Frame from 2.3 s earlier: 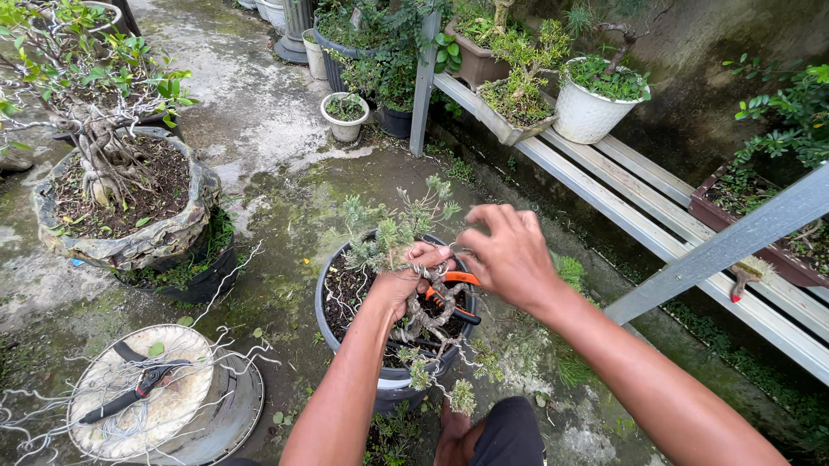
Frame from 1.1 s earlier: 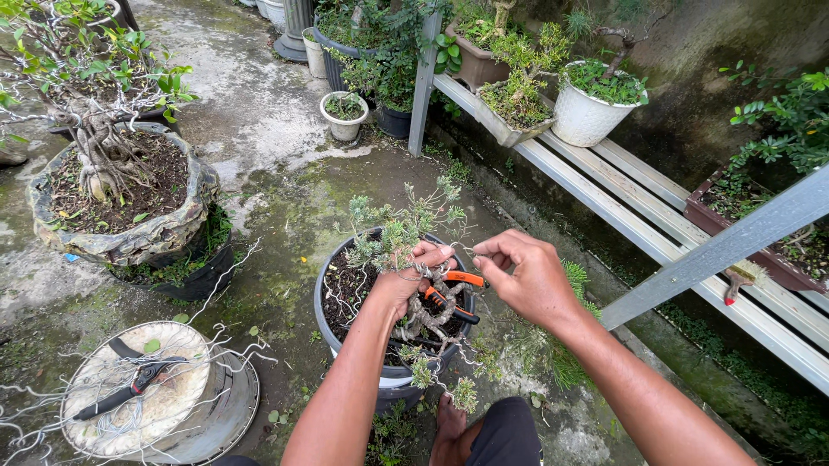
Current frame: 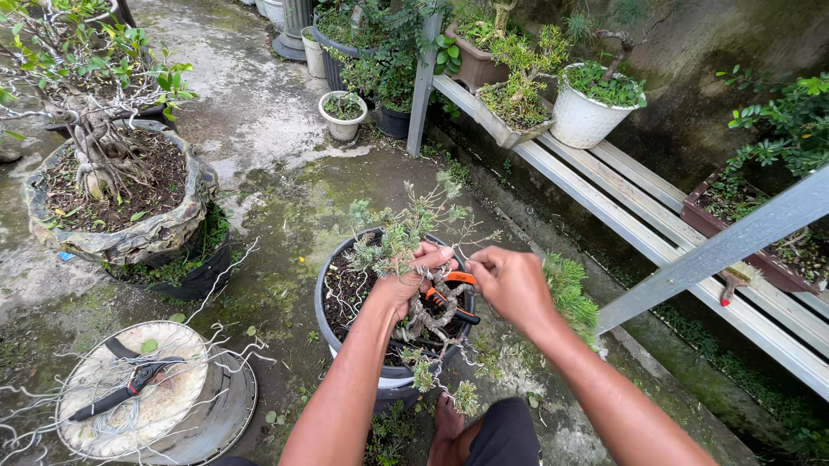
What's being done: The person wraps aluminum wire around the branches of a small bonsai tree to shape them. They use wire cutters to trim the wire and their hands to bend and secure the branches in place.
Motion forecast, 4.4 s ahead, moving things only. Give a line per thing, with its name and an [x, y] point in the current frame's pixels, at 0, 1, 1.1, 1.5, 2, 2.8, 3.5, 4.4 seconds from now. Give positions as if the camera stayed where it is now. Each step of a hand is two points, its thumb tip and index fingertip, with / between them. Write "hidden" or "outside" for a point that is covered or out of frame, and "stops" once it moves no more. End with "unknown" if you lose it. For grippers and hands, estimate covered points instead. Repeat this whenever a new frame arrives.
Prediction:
piece of silver aluminum wire: [453, 255] [457, 241] [461, 239] [456, 240] [463, 261] [451, 251] [441, 269] [441, 266]
left hand: [455, 254]/[444, 261] [456, 256]/[450, 262] [458, 256]/[451, 262] [458, 257]/[451, 264] [452, 253]/[450, 260] [442, 252]/[441, 252] [426, 280]/[420, 255] [425, 272]/[418, 260]
right hand: [473, 275]/[469, 272] [471, 226]/[469, 230] [471, 227]/[469, 230] [458, 223]/[459, 230] [490, 264]/[492, 274] [463, 251]/[457, 246] [503, 292]/[493, 286] [450, 269]/[448, 272]

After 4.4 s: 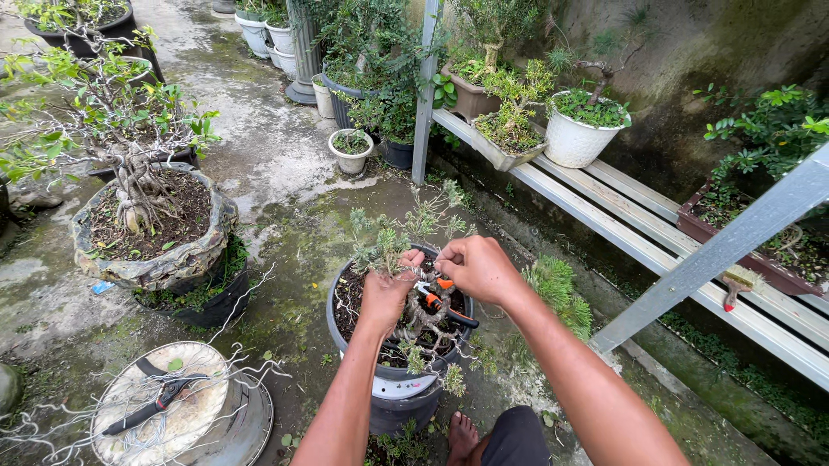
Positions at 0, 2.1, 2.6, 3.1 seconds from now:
right hand: [441, 267]/[440, 271] [448, 262]/[439, 263] [455, 263]/[448, 260] [450, 257]/[447, 256]

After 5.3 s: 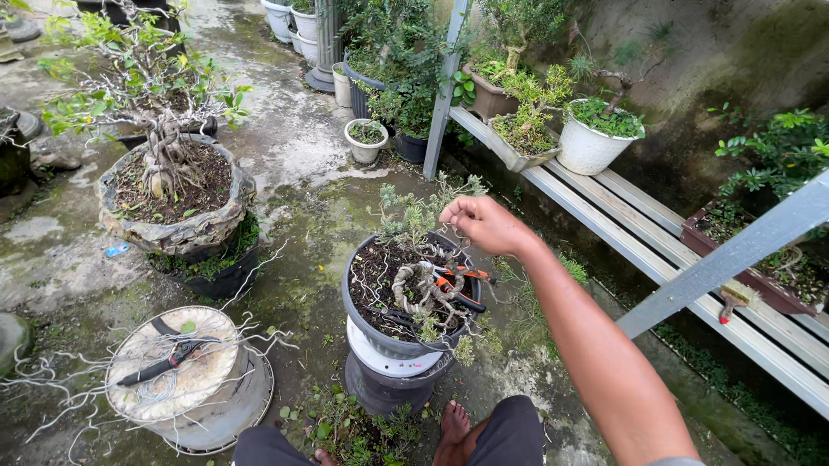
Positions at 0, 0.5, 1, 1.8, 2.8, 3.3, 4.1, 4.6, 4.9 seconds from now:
piece of silver aluminum wire: [453, 230] [458, 391] outside outside [420, 437] [418, 432] [397, 419] [398, 421] [383, 417]
right hand: [458, 219]/[448, 223] [457, 339]/[450, 336] [467, 442]/[453, 442] outside [437, 446]/outside [436, 458]/outside [422, 451]/outside [416, 447]/[401, 458] [416, 458]/outside

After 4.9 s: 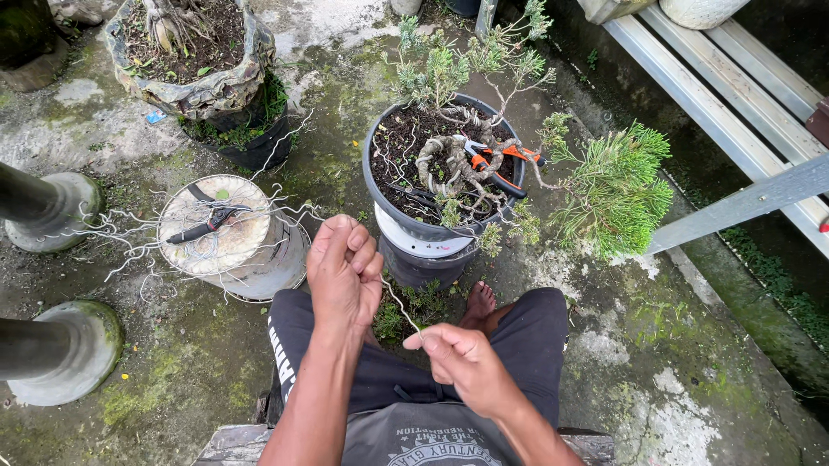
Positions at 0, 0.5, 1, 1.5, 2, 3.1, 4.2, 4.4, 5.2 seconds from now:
piece of silver aluminum wire: [396, 299] [397, 295] [385, 298] [377, 307] [378, 299] [386, 283] [410, 315] [412, 308] [391, 305]
left hand: [348, 221]/[349, 228] [343, 213]/[343, 225] [309, 208]/[317, 215] [306, 205]/[312, 214] [306, 206]/[311, 208] [333, 216]/[343, 210] [344, 260]/[350, 256] [349, 261]/[357, 251] [355, 239]/[359, 237]
right hand: [429, 339]/[408, 345] [431, 335]/[418, 331] [437, 344]/[420, 356] [420, 380]/[412, 380] [439, 370]/[440, 393] [432, 360]/[442, 385] [471, 377]/[490, 402] [470, 371]/[490, 393] [432, 375]/[460, 390]

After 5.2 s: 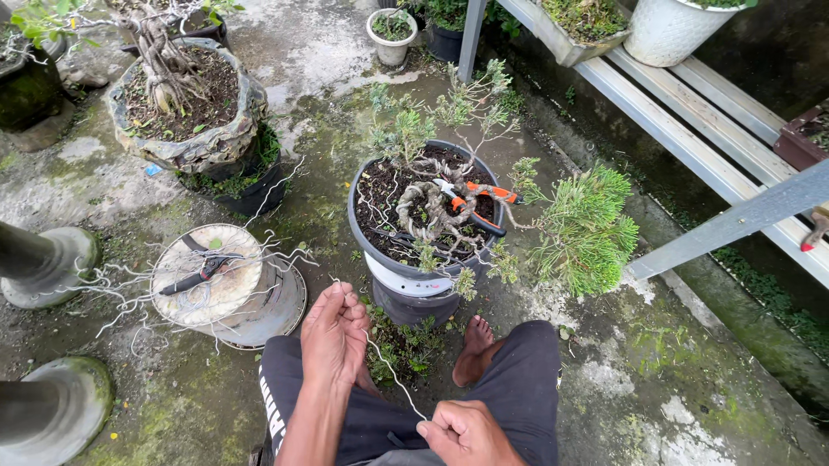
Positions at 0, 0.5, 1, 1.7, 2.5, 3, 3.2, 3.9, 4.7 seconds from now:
piece of silver aluminum wire: [378, 352] [341, 202] [359, 185] [397, 176] [395, 181] [397, 177] [396, 179] [387, 186] [376, 186]
left hand: [341, 288]/[345, 285] [325, 185]/[329, 186] [349, 173]/[338, 158] [458, 175]/[446, 171] [453, 179]/[451, 173] [454, 175]/[456, 170] [457, 174]/[459, 171] [447, 180]/[456, 177] [452, 188]/[441, 206]
right hand: [422, 422]/[452, 437] [464, 408]/[467, 415] [473, 401]/[481, 412] [482, 167]/[477, 166] [472, 174]/[471, 175] [476, 174]/[471, 170] [461, 195]/[468, 179] [458, 193]/[458, 189] [451, 193]/[461, 153]

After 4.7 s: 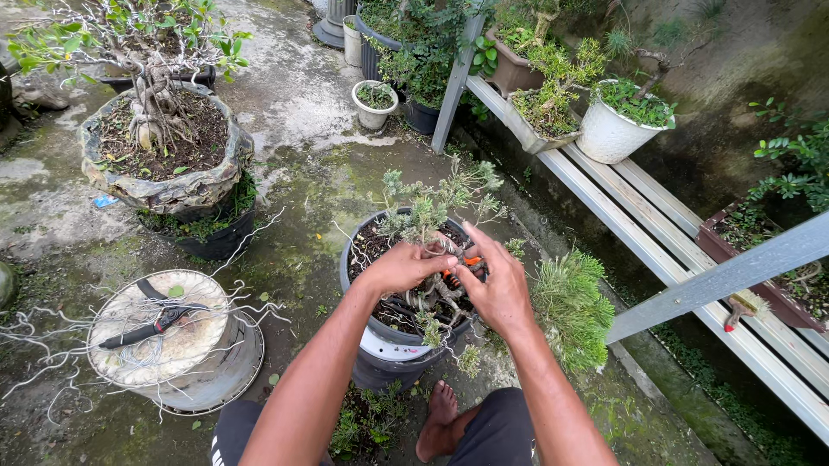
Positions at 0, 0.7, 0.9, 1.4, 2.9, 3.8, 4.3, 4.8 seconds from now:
piece of silver aluminum wire: [389, 255] [381, 252] [378, 249] [393, 251] hidden [398, 184] [406, 197] [429, 231]
left hand: [456, 261]/[443, 277] [452, 260]/[428, 246] [457, 258]/[451, 266] [454, 264]/[449, 253] [307, 345]/[309, 339] [372, 216]/[379, 204] [396, 214]/[399, 219] [386, 225]/[393, 218]
right hand: [456, 267]/[466, 231] [453, 274]/[457, 243] [453, 272]/[462, 242] [459, 272]/[475, 235] [452, 325]/[452, 331] [419, 261]/[425, 247] [404, 223]/[405, 219] [473, 253]/[482, 249]

